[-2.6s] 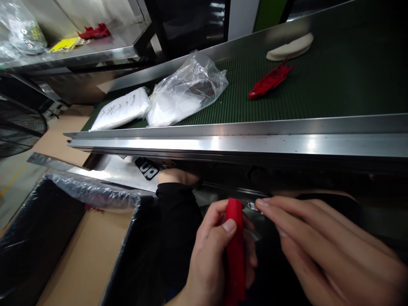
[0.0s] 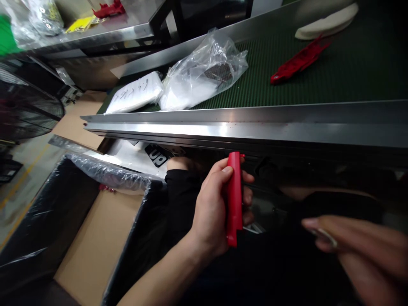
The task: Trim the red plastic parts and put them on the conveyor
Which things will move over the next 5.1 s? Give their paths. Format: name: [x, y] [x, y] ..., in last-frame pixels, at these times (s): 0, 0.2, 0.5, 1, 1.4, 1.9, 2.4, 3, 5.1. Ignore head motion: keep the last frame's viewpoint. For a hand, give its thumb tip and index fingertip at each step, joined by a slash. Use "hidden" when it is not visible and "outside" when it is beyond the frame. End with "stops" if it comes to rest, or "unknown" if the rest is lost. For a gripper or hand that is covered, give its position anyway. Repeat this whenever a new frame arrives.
red plastic housing part: [234, 199] [230, 199] [229, 200] [246, 232] [249, 236] [252, 246] [249, 245] [261, 251] [301, 34]
slim trimming knife: [323, 228] [332, 231] [304, 223] [301, 209] [303, 204] [309, 188] [291, 205] [291, 197] [259, 207]
left hand: [232, 166]/[242, 162] [226, 167]/[235, 164] [225, 169]/[234, 167] [269, 210]/[256, 200] [279, 213]/[261, 205] [290, 232]/[270, 223] [278, 224]/[279, 218] [286, 250]/[291, 235] [320, 30]/[317, 18]

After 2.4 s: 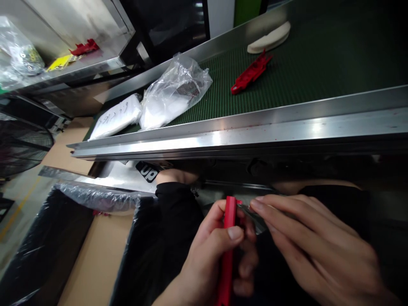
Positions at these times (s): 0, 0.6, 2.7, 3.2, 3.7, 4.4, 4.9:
red plastic housing part: [227, 251] [236, 255] [244, 54] [228, 83] stops
red plastic housing part: [251, 73] [251, 73] [251, 73] [251, 66] [230, 49] [214, 241] [212, 244]
slim trimming knife: [254, 206] [257, 198] [250, 208] [248, 204] [245, 201] [220, 194] [219, 200]
left hand: [240, 226]/[244, 220] [245, 251]/[252, 236] [249, 55]/[247, 45] [259, 53]/[246, 51] [222, 13]/outside [201, 208]/[215, 207] [199, 210]/[212, 210]
right hand: [269, 231]/[251, 207] [285, 222]/[264, 203] [235, 201]/[229, 204] unknown

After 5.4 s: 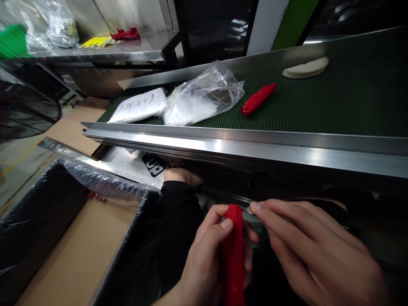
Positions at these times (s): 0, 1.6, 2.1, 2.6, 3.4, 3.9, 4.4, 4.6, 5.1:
red plastic housing part: [234, 254] [218, 222] [239, 247] [239, 247] [246, 261] [247, 261] [247, 270] [250, 275] [244, 282]
slim trimming knife: [252, 211] [315, 230] [293, 244] [273, 211] [286, 209] [274, 221] [286, 223] [301, 231] [314, 229]
left hand: [231, 216]/[243, 219] [212, 188]/[217, 188] [247, 215]/[245, 214] [265, 228]/[251, 217] [269, 241]/[267, 240] [265, 237]/[271, 232] [251, 233]/[279, 238] [251, 231]/[285, 247] [241, 230]/[292, 269]
right hand: [275, 229]/[254, 209] [304, 240]/[305, 207] [307, 209]/[278, 207] [290, 237]/[274, 216] [301, 228]/[292, 208] [296, 245]/[280, 227] [305, 243]/[292, 225] [303, 244]/[284, 230] [308, 248]/[284, 235]

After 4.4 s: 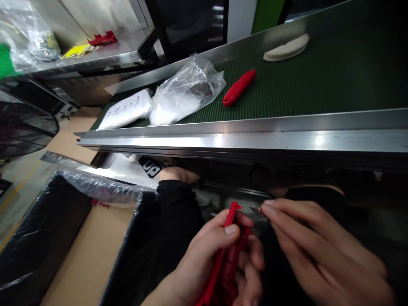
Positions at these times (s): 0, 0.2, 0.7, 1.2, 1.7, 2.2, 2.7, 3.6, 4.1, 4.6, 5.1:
red plastic housing part: [223, 259] [224, 264] [222, 271] [224, 276] [224, 280] [224, 283] [251, 299] [244, 269] [243, 269] [217, 216] [212, 212]
slim trimming knife: [263, 211] [276, 218] [289, 215] [295, 217] [299, 219] [290, 221] [306, 201] [315, 258] [288, 251] [264, 245] hidden
left hand: [229, 224]/[252, 226] [226, 222]/[258, 234] [221, 222]/[266, 255] [227, 230]/[259, 250] [226, 230]/[267, 265] [227, 237]/[259, 264] [241, 249]/outside [246, 238]/[262, 242] [248, 237]/[253, 231] [207, 187]/[225, 185] [200, 183]/[219, 180]
right hand: [283, 229]/[265, 213] [280, 230]/[258, 218] [285, 233]/[258, 223] [284, 233]/[259, 229] [295, 235]/[270, 228] [286, 240]/[261, 235] [308, 223]/[309, 214] [266, 230]/[266, 241] unknown

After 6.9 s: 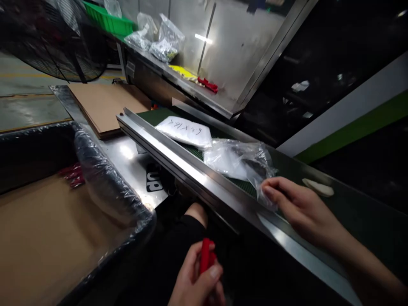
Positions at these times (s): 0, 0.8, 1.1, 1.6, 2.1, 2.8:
red plastic housing part: [207, 259] outside outside outside [234, 291] [210, 261]
small clear plastic bag: [265, 194] [239, 241] [230, 258] [234, 267] [221, 262] [196, 248]
left hand: [219, 259]/[214, 247] outside/[245, 260] [228, 260]/[223, 258] [229, 255]/[225, 260] [220, 264]/[222, 268] [208, 283]/[215, 282]
right hand: [263, 187]/[259, 193] [258, 299]/[249, 296] unknown

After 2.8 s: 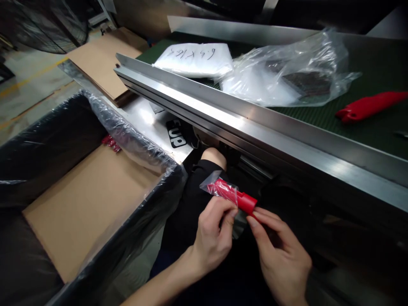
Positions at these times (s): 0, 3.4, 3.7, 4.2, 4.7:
red plastic housing part: [372, 106] outside [325, 204] [207, 204] [232, 208]
small clear plastic bag: hidden hidden hidden [270, 90] [307, 116]
left hand: [233, 212]/[239, 212] [179, 141]/[189, 119] [328, 221]/outside [219, 174]/[209, 172] [265, 204]/[237, 183]
right hand: [253, 225]/[254, 215] outside unknown

